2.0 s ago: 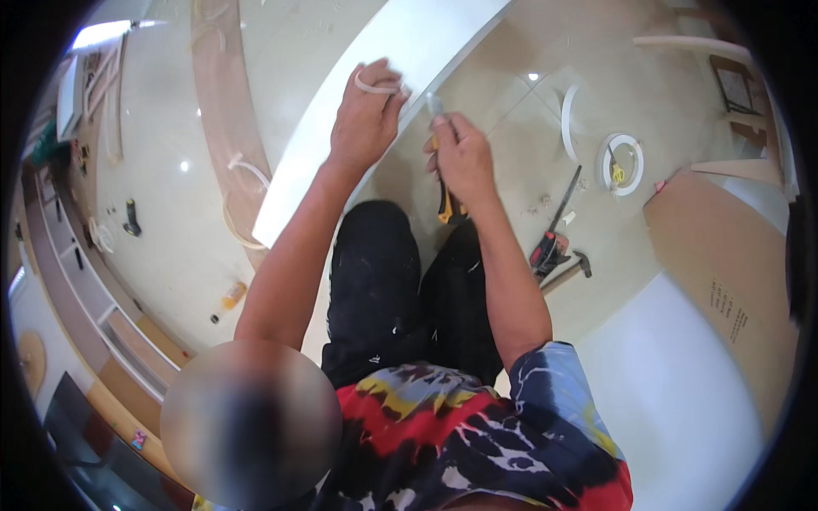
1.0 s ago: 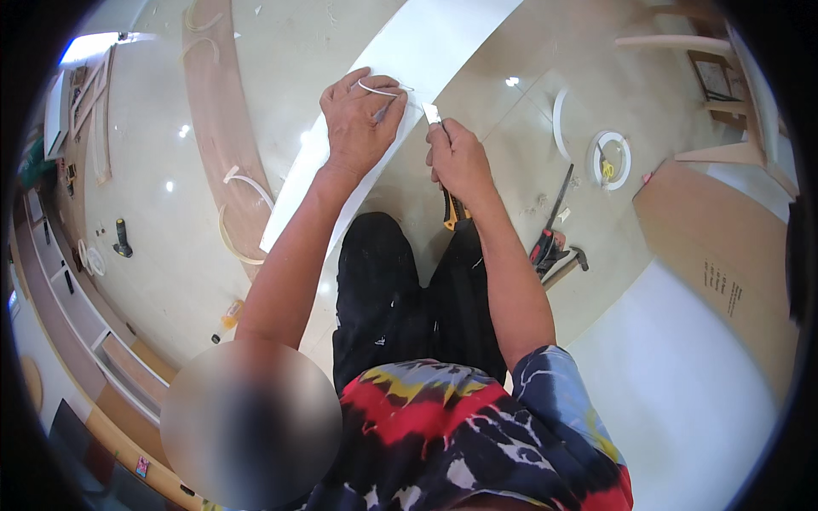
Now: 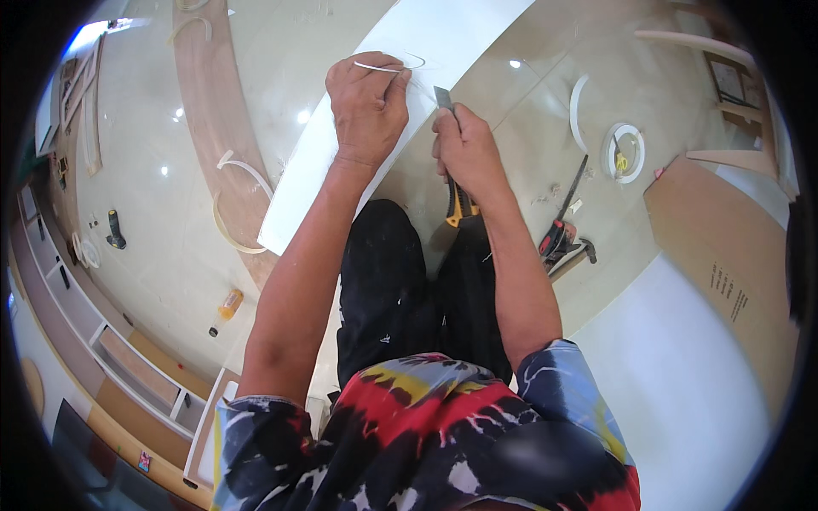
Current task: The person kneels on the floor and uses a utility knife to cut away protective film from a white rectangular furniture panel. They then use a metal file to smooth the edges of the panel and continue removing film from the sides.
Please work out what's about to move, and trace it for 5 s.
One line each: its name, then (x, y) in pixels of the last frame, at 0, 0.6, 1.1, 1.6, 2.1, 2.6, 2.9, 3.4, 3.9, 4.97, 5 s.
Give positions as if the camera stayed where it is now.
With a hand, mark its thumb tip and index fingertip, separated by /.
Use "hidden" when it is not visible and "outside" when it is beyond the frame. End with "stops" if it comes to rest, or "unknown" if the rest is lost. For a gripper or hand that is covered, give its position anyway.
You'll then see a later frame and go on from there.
black and yellow utility knife: (455, 162) (457, 166) (447, 163) (439, 174) (433, 188) (438, 189) (437, 189) (434, 198) (426, 200) (418, 208) (416, 209)
thin curled white trim strip: (396, 68) (375, 72) (368, 72) (358, 71) (348, 65) (339, 82) (328, 109) (316, 115) (303, 121) (301, 142) (300, 142)
left hand: (404, 74)/(403, 71) (387, 85)/(385, 81) (373, 77)/(376, 73) (364, 78)/(366, 74) (358, 74)/(357, 70) (338, 84)/(341, 85) (322, 108)/(325, 105) (310, 113)/(312, 114) (297, 118)/(299, 120) (279, 134)/(283, 142) (282, 131)/(285, 141)
right hand: (441, 114)/(439, 137) (444, 118)/(444, 141) (432, 114)/(432, 137) (424, 127)/(426, 149) (418, 141)/(420, 162) (421, 140)/(423, 161) (421, 141)/(422, 164) (417, 150)/(418, 171) (409, 151)/(411, 174) (397, 162)/(398, 182) (398, 163)/(398, 182)

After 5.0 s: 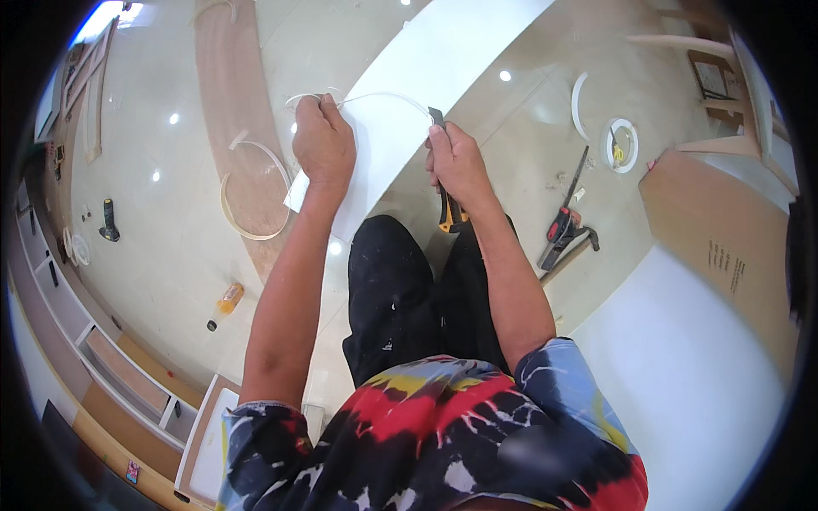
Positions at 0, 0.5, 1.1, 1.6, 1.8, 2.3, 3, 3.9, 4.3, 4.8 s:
black and yellow utility knife: (447, 174) (445, 182) (437, 170) (440, 176) (442, 185) (441, 189) (431, 188) (422, 198) (423, 203) (414, 206)
thin curled white trim strip: (337, 101) (304, 119) (306, 120) (304, 125) (300, 128) (301, 125) (306, 122) (312, 123) stops
left hand: (324, 87)/(320, 101) (273, 118)/(283, 119) (271, 118)/(277, 125) (274, 119)/(281, 128) (270, 124)/(273, 131) (279, 120)/(277, 125) (286, 113)/(283, 118) stops
right hand: (432, 128)/(429, 149) (427, 134)/(430, 151) (421, 122)/(420, 145) (422, 129)/(421, 151) (424, 140)/(426, 161) (421, 146)/(424, 167) (413, 146)/(414, 166) (402, 156)/(405, 179) (403, 161)/(406, 182) (392, 166)/(398, 185)

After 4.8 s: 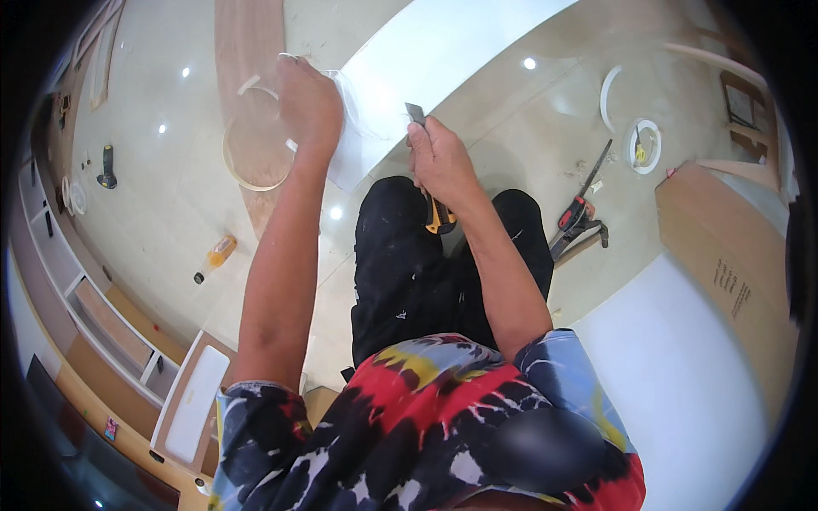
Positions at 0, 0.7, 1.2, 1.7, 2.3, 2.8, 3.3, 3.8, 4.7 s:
black and yellow utility knife: (429, 172) (423, 170) (415, 168) (412, 168) (423, 177) (430, 184) (426, 186) (418, 191) (410, 202)
thin curled white trim strip: (332, 74) (430, 83) (382, 61) (412, 60) (407, 60) (411, 57) (404, 53) (394, 51) (369, 52)
left hand: (308, 64)/(303, 67) (296, 230)/(300, 238) (404, 126)/(389, 149) (392, 91)/(383, 105) (380, 106)/(371, 101) (382, 101)/(378, 96) (373, 96)/(370, 91) (364, 93)/(361, 91) (346, 91)/(343, 84)
right hand: (410, 128)/(415, 149) (405, 121)/(410, 135) (401, 120)/(406, 134) (396, 124)/(398, 136) (409, 135)/(411, 149) (415, 141)/(414, 161) (412, 142)/(411, 162) (405, 149)/(403, 165) (393, 160)/(395, 175)

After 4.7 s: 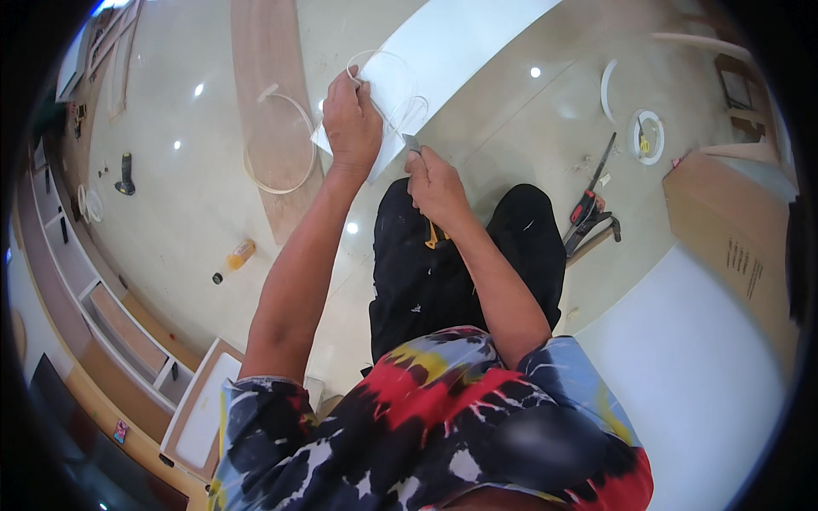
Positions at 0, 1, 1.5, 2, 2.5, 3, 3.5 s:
black and yellow utility knife: (427, 194) (412, 195) (409, 200) (401, 206) (395, 212) (390, 218) (382, 240)
thin curled white trim strip: (383, 56) (370, 73) (362, 69) (351, 72) (352, 71) (353, 72) (355, 94)
left hand: (364, 91)/(361, 84) (347, 90)/(342, 92) (340, 85)/(335, 91) (331, 89)/(328, 91) stops
right hand: (409, 154)/(412, 169) (395, 159)/(398, 172) (393, 162)/(397, 177) (385, 168)/(389, 183) (380, 177)/(385, 190) (374, 182)/(380, 194) (360, 205)/(371, 213)

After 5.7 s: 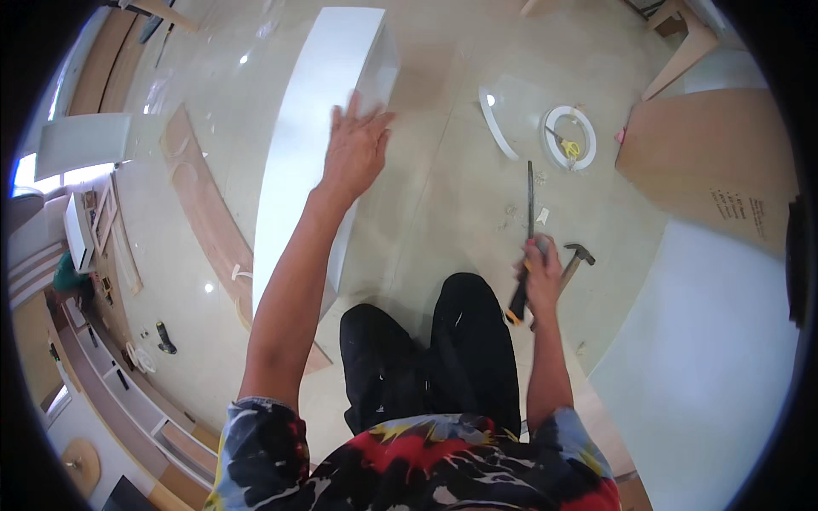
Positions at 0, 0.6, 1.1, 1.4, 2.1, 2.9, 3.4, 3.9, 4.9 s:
black and yellow utility knife: (524, 284) (420, 60) (411, 38) (402, 58) hidden hidden hidden (405, 53) hidden
left hand: (372, 141)/(372, 117) (274, 236)/(261, 227) (277, 237)/(267, 230) (280, 233)/(272, 227) (278, 232)/(270, 226) (275, 221)/(275, 223) (274, 223)/(270, 221) (271, 238)/(266, 234) (271, 233)/(268, 229)
right hand: (545, 257)/(540, 249) (415, 23)/(410, 24) (400, 2)/(404, 0) (388, 31)/(395, 31) (376, 53)/(382, 52) (333, 218)/(331, 212) (354, 200)/(362, 199) (394, 5)/(398, 6) (384, 27)/(388, 30)

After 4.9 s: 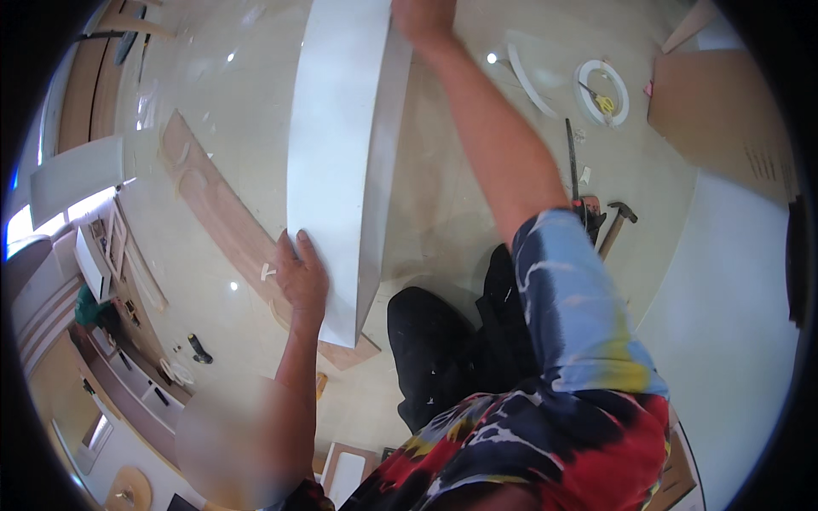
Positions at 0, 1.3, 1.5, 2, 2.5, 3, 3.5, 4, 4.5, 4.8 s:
metal file with red and black handle: (574, 183) (574, 183) (574, 183) (574, 183) (574, 183) (573, 183) (448, 300) (405, 333) (390, 325) (423, 337)
left hand: (302, 232)/(296, 227) (369, 305)/(339, 287) (375, 321)/(349, 303) (380, 328)/(365, 310) (388, 325)/(373, 311) (390, 335)/(379, 322) (291, 295)/(285, 291) (296, 277)/(307, 272) stops
right hand: outside (565, 163)/(562, 160) (588, 210)/(592, 199) (596, 243)/(599, 239) (558, 251)/(559, 250) (569, 204)/(574, 188) (472, 296)/(476, 283) (429, 318)/(436, 310) (423, 313)/(436, 305) (447, 325)/(461, 319)

